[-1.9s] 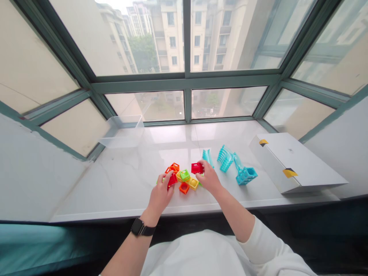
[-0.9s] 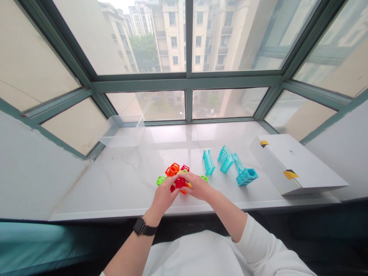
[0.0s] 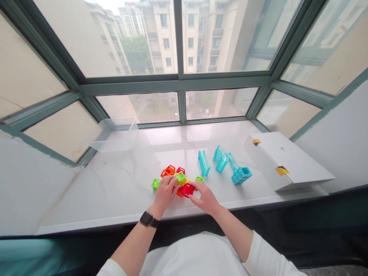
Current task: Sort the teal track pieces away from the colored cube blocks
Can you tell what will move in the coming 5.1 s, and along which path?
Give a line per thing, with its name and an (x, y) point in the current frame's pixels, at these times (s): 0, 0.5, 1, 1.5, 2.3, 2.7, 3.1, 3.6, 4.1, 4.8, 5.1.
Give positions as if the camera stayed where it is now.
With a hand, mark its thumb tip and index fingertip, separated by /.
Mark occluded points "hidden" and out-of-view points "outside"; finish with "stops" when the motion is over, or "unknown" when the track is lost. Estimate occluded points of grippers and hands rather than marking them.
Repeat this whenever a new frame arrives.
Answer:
red cube block: (188, 189) (188, 177) (149, 178) (150, 183) (151, 190) stops
yellow cube block: (188, 186) (188, 186) (188, 186) (186, 184) (182, 185) (182, 186) (183, 187) (184, 185) (185, 183) (175, 162) (172, 172)
orange cube block: (181, 192) (181, 192) (181, 192) (181, 192) (181, 192) (181, 192) (181, 192) (181, 192) (176, 191) (172, 199) (173, 198)
left hand: (178, 185)/(179, 182) (164, 194)/(159, 185) (154, 182)/(149, 176) (172, 184)/(171, 171) (179, 178)/(178, 170) (180, 180)/(178, 171) (180, 180)/(178, 170) (179, 180)/(178, 169) (183, 191)/(179, 179) (175, 201)/(177, 190) (176, 202)/(178, 191)
right hand: (191, 196)/(188, 185) (190, 183)/(189, 172) (187, 182)/(185, 171) (187, 189)/(184, 176) (186, 189)/(186, 182) (185, 188)/(186, 188) (188, 188)/(188, 187) (191, 185)/(188, 185) (191, 185)/(188, 184) (180, 163)/(179, 163) (176, 169)/(173, 167)

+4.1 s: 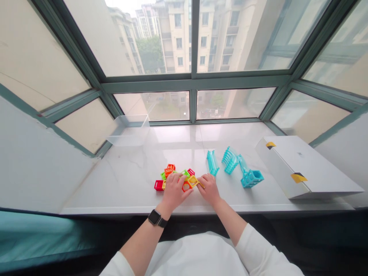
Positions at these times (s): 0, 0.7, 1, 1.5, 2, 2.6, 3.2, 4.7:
yellow cube block: (193, 181) (183, 159) (180, 169) (175, 169) (174, 175) stops
green cube block: (204, 183) (204, 183) (204, 183) hidden hidden (190, 184) stops
orange cube block: (186, 186) (180, 194) (181, 194) (181, 194) (181, 194) (181, 194) (185, 187) (184, 188)
blue cube block: (257, 176) (257, 176) (257, 176) (257, 176) (257, 176) (257, 176) (247, 181) (200, 178)
blue cube block: hidden hidden hidden hidden hidden hidden (241, 184) (179, 163)
blue cube block: (246, 181) (246, 181) (246, 181) (246, 181) (246, 181) (246, 181) (235, 187) hidden
left hand: (191, 188)/(187, 176) (182, 197)/(184, 187) (183, 198)/(185, 188) (180, 200)/(180, 190) (175, 195)/(174, 187) (167, 184)/(163, 175) (183, 196)/(188, 197) (174, 157)/(173, 154)
right hand: (198, 182)/(196, 182) (188, 161)/(187, 161) (184, 167)/(181, 164) (171, 172)/(167, 165) (196, 177)/(193, 172) (193, 190)/(187, 180) (243, 182)/(243, 174) (199, 179)/(199, 172)

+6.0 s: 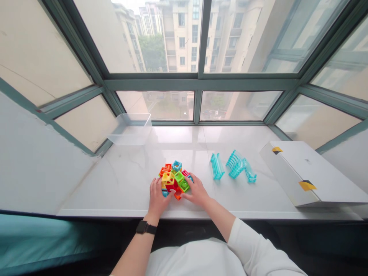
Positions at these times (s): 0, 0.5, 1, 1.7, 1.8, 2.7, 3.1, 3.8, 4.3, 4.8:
red cube block: (185, 174) (179, 172) (174, 174) stops
red cube block: (174, 186) (169, 185) (164, 187) stops
yellow cube block: (168, 179) (162, 179) (156, 180) stops
green cube block: (184, 185) (179, 183) (174, 184) stops
green cube block: (179, 177) (173, 176) (167, 176) stops
orange cube block: (178, 195) (173, 194) (169, 195) stops
orange cube block: (168, 167) (164, 167) (160, 167) stops
orange cube block: (163, 172) (158, 170) (154, 170) stops
blue cube block: (190, 179) hidden hidden (180, 178) stops
blue cube block: (177, 166) (173, 166) (169, 166) stops
blue cube block: (165, 192) (161, 193) (156, 195) stops
straight teal track pieces: (217, 166) (217, 166) (217, 166) (217, 166) (217, 166) (194, 182) (197, 183) (194, 178) stops
curved teal track pieces: (235, 164) (235, 164) (235, 164) (235, 164) (235, 164) (235, 164) (235, 164) (235, 164) (228, 163) (192, 172)
left hand: (173, 190)/(162, 178) (168, 190)/(161, 179) (161, 191)/(155, 182) (201, 178)/(199, 173) (206, 170)/(203, 168) (198, 195)/(191, 179) (195, 194)/(196, 180) (222, 164)/(219, 164) unknown
right hand: (182, 196)/(184, 178) (176, 193)/(179, 171) (172, 195)/(175, 172) (220, 165)/(224, 159) (220, 166)/(223, 162) (199, 183)/(197, 186) (207, 189)/(205, 186) (244, 154)/(242, 155) (230, 159)/(226, 158) (195, 171)/(193, 168)

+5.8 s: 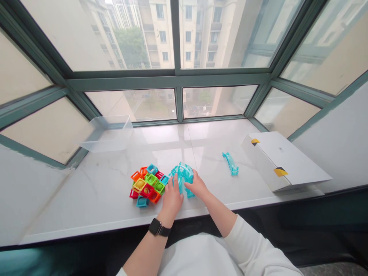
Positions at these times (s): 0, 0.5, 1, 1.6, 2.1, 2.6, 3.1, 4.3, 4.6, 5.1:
straight teal track pieces: (179, 178) (179, 178) (180, 191) (185, 188) (184, 185) stops
single curved teal track piece: (231, 163) (231, 163) (231, 163) (231, 163) (231, 163) (231, 163) (231, 163) (228, 158) (200, 163) (186, 163)
left hand: (180, 193)/(176, 175) (173, 184)/(171, 175) (172, 182)/(173, 175) (183, 190)/(179, 179) (191, 191)/(184, 179) (184, 190)/(182, 180) (178, 184)/(178, 181) (177, 194)/(174, 184) (177, 190)/(175, 183) (173, 186)/(175, 179)
right hand: (186, 184)/(191, 168) (192, 183)/(190, 171) (186, 189)/(183, 182) (191, 185)/(194, 173) (193, 177)/(196, 171) (192, 175)/(196, 168) (191, 176)/(195, 169) (228, 163)/(233, 159) (199, 170)/(201, 167) (187, 172)/(189, 172)

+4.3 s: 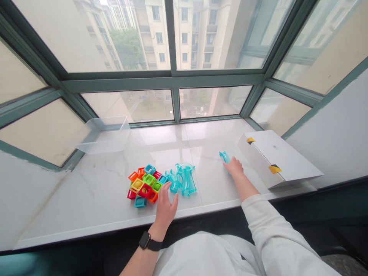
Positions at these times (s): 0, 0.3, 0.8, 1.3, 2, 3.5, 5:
single curved teal track piece: (225, 157) (197, 162) (184, 162) (197, 175) (192, 171) (191, 166) (193, 182)
left hand: (175, 193)/(172, 183) (175, 190)/(173, 183) (171, 185)/(173, 178) (171, 181)/(169, 174) (175, 186)/(177, 174) (175, 178)/(178, 182) (183, 188)/(184, 178)
right hand: (225, 161)/(230, 158) (197, 170)/(199, 166) (184, 171)/(186, 171) (198, 179)/(200, 172) (189, 180)/(193, 170) (191, 177)/(190, 171) (189, 164)/(187, 166)

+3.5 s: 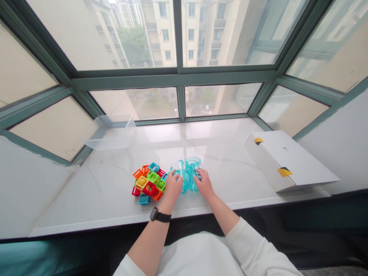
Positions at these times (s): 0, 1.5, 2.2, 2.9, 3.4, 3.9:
straight teal track pieces: (187, 179) (191, 185) (188, 179) (188, 180) (188, 181) (190, 183)
single curved teal track piece: (195, 166) (197, 181) (197, 173) (198, 170) (195, 175) (196, 175)
left hand: (179, 177)/(182, 181) (187, 187)/(188, 178) (193, 201)/(193, 194) (188, 196)/(190, 193) (187, 194)/(192, 187) (186, 197)/(189, 186)
right hand: (195, 176)/(194, 170) (193, 163)/(191, 165) (193, 163)/(194, 168) (199, 165)/(194, 163) (201, 176)/(194, 172) (198, 175)/(196, 169)

